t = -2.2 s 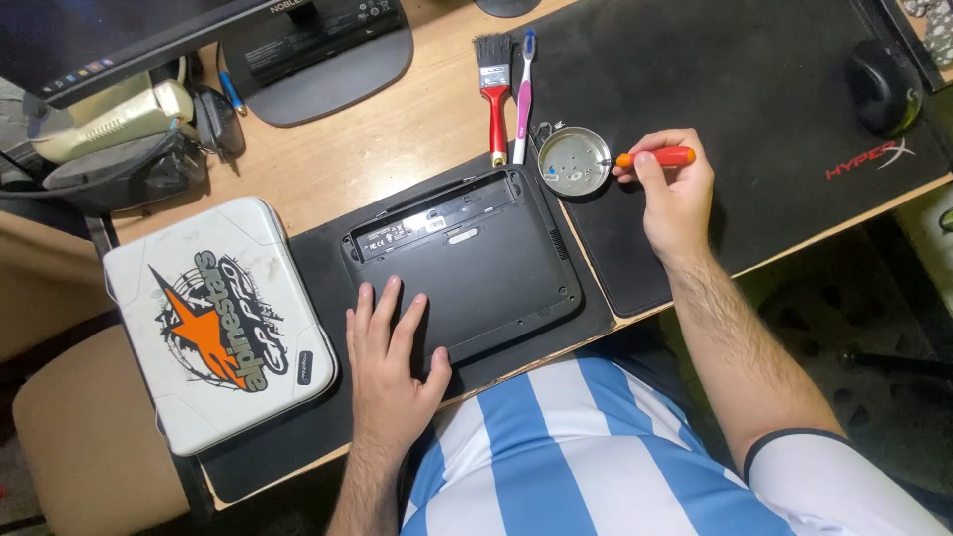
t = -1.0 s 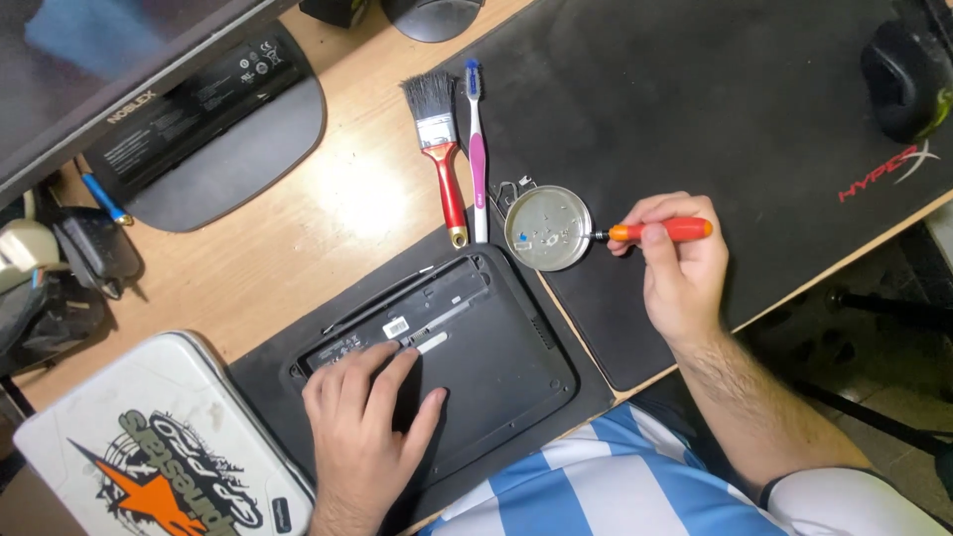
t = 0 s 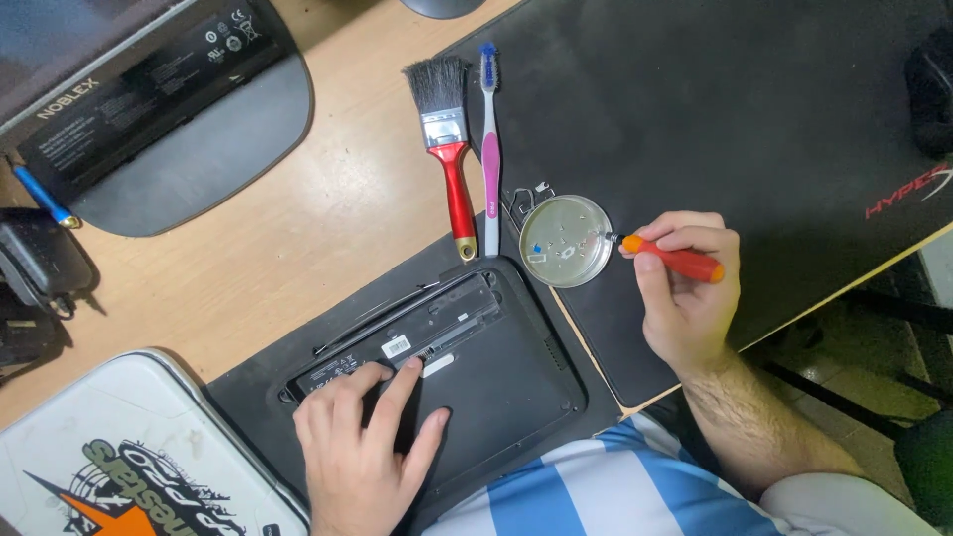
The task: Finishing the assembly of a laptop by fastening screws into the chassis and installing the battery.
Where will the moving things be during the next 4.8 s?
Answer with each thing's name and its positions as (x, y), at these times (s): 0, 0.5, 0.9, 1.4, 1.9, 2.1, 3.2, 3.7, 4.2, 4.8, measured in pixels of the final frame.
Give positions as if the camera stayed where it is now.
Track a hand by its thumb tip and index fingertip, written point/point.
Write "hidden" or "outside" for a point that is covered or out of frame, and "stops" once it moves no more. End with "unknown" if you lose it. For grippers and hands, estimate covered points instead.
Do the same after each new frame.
orange-red screwdriver: (670, 258) (686, 251) (699, 239) (696, 259) (634, 281) (607, 291) (580, 382) (543, 394) (546, 407) (544, 412)
tiny screw: hidden hidden hidden hidden hidden hidden (486, 397) (469, 416) stops
left hand: (441, 407)/(410, 365) (439, 409)/(411, 364) (440, 409)/(410, 365) (443, 408)/(413, 365) (441, 406)/(413, 362) (441, 405)/(412, 361) (466, 420)/(452, 391) (464, 418)/(464, 414) (463, 412)/(463, 406) (463, 409)/(464, 407)
right hand: (642, 250)/(662, 242) (664, 245)/(683, 235) (700, 232)/(701, 226) (645, 251)/(663, 241) (585, 271)/(615, 262) (570, 282)/(582, 276) (547, 391)/(562, 370) (511, 407)/(520, 387) (512, 418)/(532, 392) (509, 425)/(532, 404)

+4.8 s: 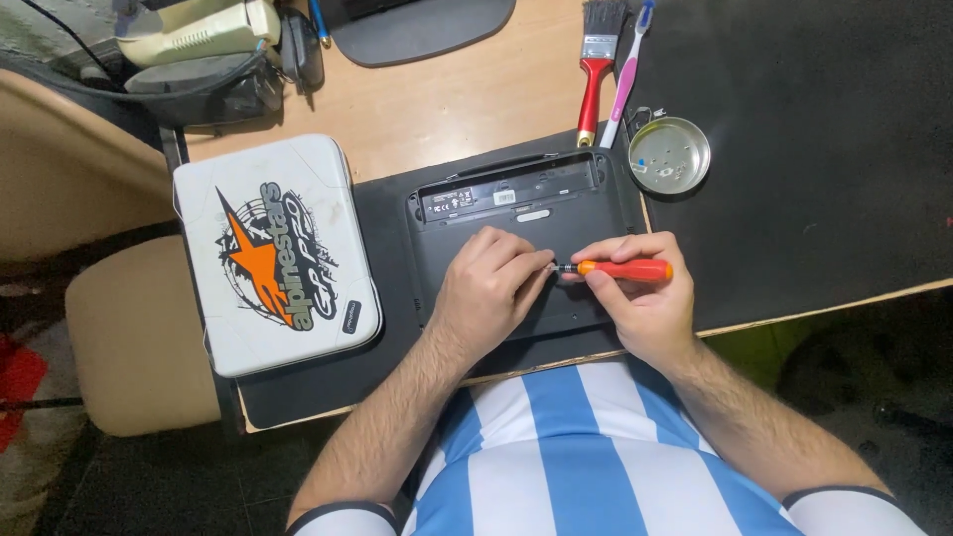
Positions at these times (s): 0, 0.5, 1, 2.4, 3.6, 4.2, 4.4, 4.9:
orange-red screwdriver: (619, 270) (620, 273) (702, 299) (673, 299) hidden hidden hidden hidden
tiny screw: (554, 268) (555, 270) (634, 302) hidden hidden hidden hidden hidden
left hand: (546, 263)/(547, 261) (544, 261)/(546, 258) (584, 302)/(589, 284) (597, 324)/(619, 312) (594, 325)/(618, 311) (599, 306)/(622, 304) (600, 308)/(622, 302) (611, 305)/(620, 305)
right hand: (584, 278)/(612, 257) (584, 275)/(615, 261) (669, 300)/(686, 286) (654, 304)/(660, 275) (662, 319)/(661, 304) (656, 313)/(677, 313) (686, 312)/(661, 306) (649, 309)/(676, 311)

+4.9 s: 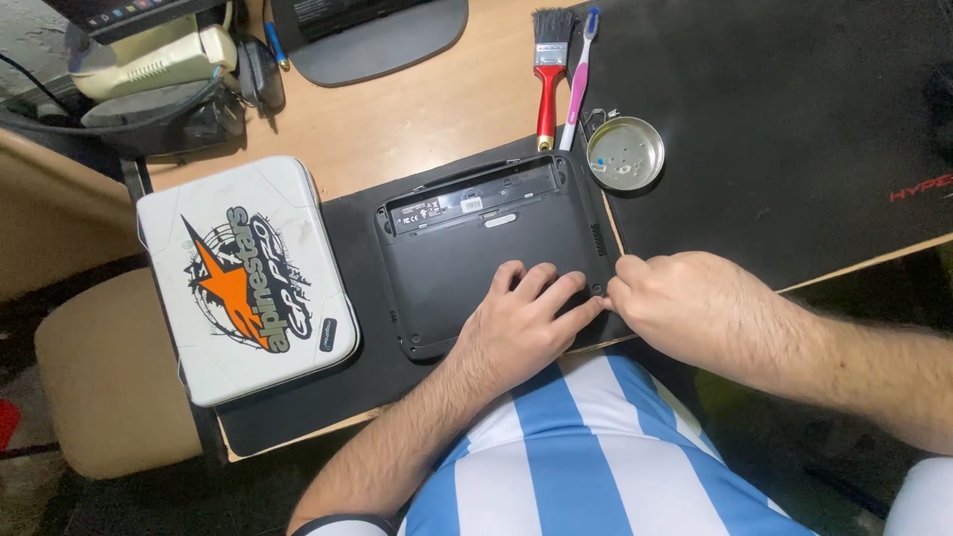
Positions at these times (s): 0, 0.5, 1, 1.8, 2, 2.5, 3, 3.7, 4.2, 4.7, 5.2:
left hand: (584, 303)/(591, 301) (571, 304)/(593, 296) (572, 323)/(588, 308) stops
right hand: (622, 304)/(648, 303) (664, 303)/(628, 298) (652, 297)/(636, 289) (636, 303)/(619, 289) (638, 299)/(629, 285) (640, 301)/(613, 290) (635, 301)/(621, 290) (644, 298)/(625, 286) (633, 304)/(617, 289) stops

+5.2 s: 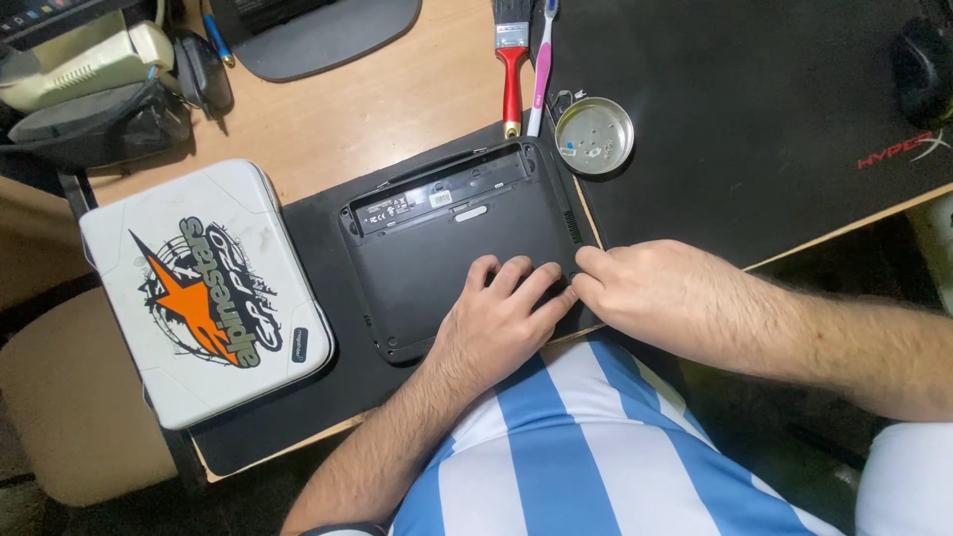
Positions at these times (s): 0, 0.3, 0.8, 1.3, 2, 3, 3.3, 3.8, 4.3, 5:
orange-red screwdriver: hidden hidden (690, 215) (690, 132) stops
black laptop: (465, 250) (465, 250) (465, 250) (465, 250) (472, 250) (479, 269) (496, 272) (491, 279) stops
black laptop battery: (298, 7) (298, 7) (298, 7) (298, 7) (298, 7) (298, 7) (298, 7) (298, 7) outside (365, 219)
left hand: (552, 312)/(568, 297) (551, 312)/(567, 297) (498, 289)/(491, 293) (406, 260)/(368, 228) (315, 327)/(292, 247) (336, 340)/(337, 259) (443, 304)/(386, 247) (362, 285)/(335, 251) (358, 297)/(337, 273) (333, 260)/(353, 245)
right hand: (612, 290)/(592, 280) (612, 292)/(591, 279) (684, 215)/(689, 208) (671, 144)/(684, 136) (605, 253)/(616, 236) (597, 261)/(613, 233) (562, 281)/(591, 244) (381, 182)/(352, 131) (349, 24)/outside (396, 238)/(349, 217)

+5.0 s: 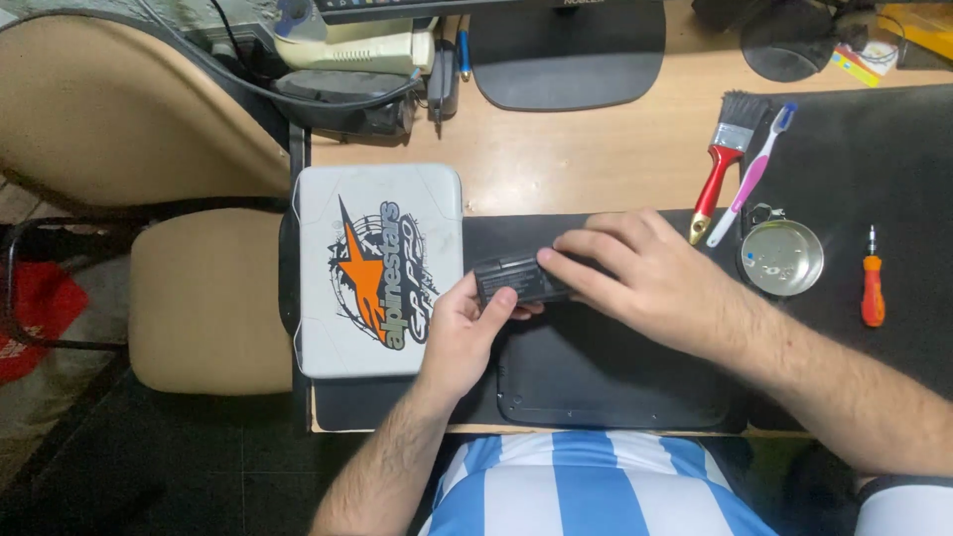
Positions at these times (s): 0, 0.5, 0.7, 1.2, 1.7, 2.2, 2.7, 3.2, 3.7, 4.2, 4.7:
black laptop battery: (573, 272) (636, 305) (666, 323) (666, 374) (634, 289) (629, 277) stops
left hand: (510, 288)/(522, 277) (548, 321)/(558, 299) (572, 341)/(579, 319) (573, 383)/(565, 326) (553, 316)/(533, 267) (551, 305)/(532, 267) (538, 301)/(534, 292) (538, 297)/(538, 291) (539, 301)/(535, 293) (537, 302)/(535, 300) (537, 301)/(536, 288)
right hand: (573, 289)/(548, 260) (694, 324)/(708, 269) (688, 363)/(677, 298) (718, 433)/(717, 392) (671, 307)/(685, 265) (684, 305)/(688, 279) (695, 302)/(703, 295) (697, 301)/(697, 279) stops

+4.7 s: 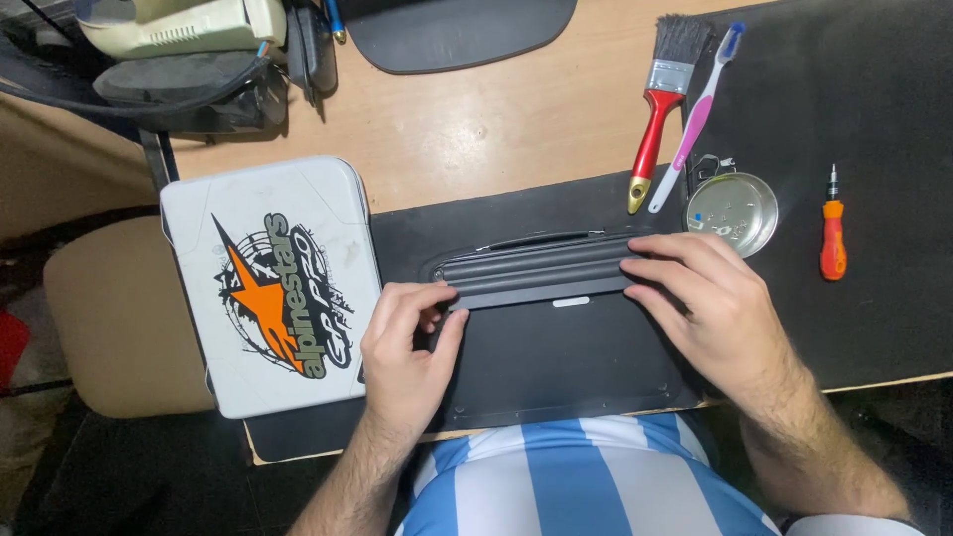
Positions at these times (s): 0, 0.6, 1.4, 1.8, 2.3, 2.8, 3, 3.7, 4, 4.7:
black laptop: (561, 329) (561, 329) (561, 329) (561, 329) (561, 329) (561, 329) (561, 329) (559, 333) (564, 340) (406, 377)
black laptop battery: (543, 274) (548, 273) (547, 274) (548, 272) (546, 267) (544, 267) (551, 266) (560, 260) (576, 280) hidden
left hand: (459, 306)/(453, 294) (459, 307)/(448, 298) (456, 305)/(447, 298) (458, 306)/(446, 272) (475, 292)/(459, 243) (471, 289)/(460, 241) (476, 290)/(462, 239) (599, 277)/(526, 235) (612, 283)/(530, 262) (304, 200)/(429, 237)
right hand: (627, 286)/(626, 263) (638, 283)/(645, 274) (637, 280)/(645, 255) (631, 281)/(631, 261) (595, 285)/(609, 241) (565, 306)/(606, 255) (588, 312)/(611, 258) (650, 297)/(682, 278) (672, 336)/(687, 287) (516, 305)/(481, 258)

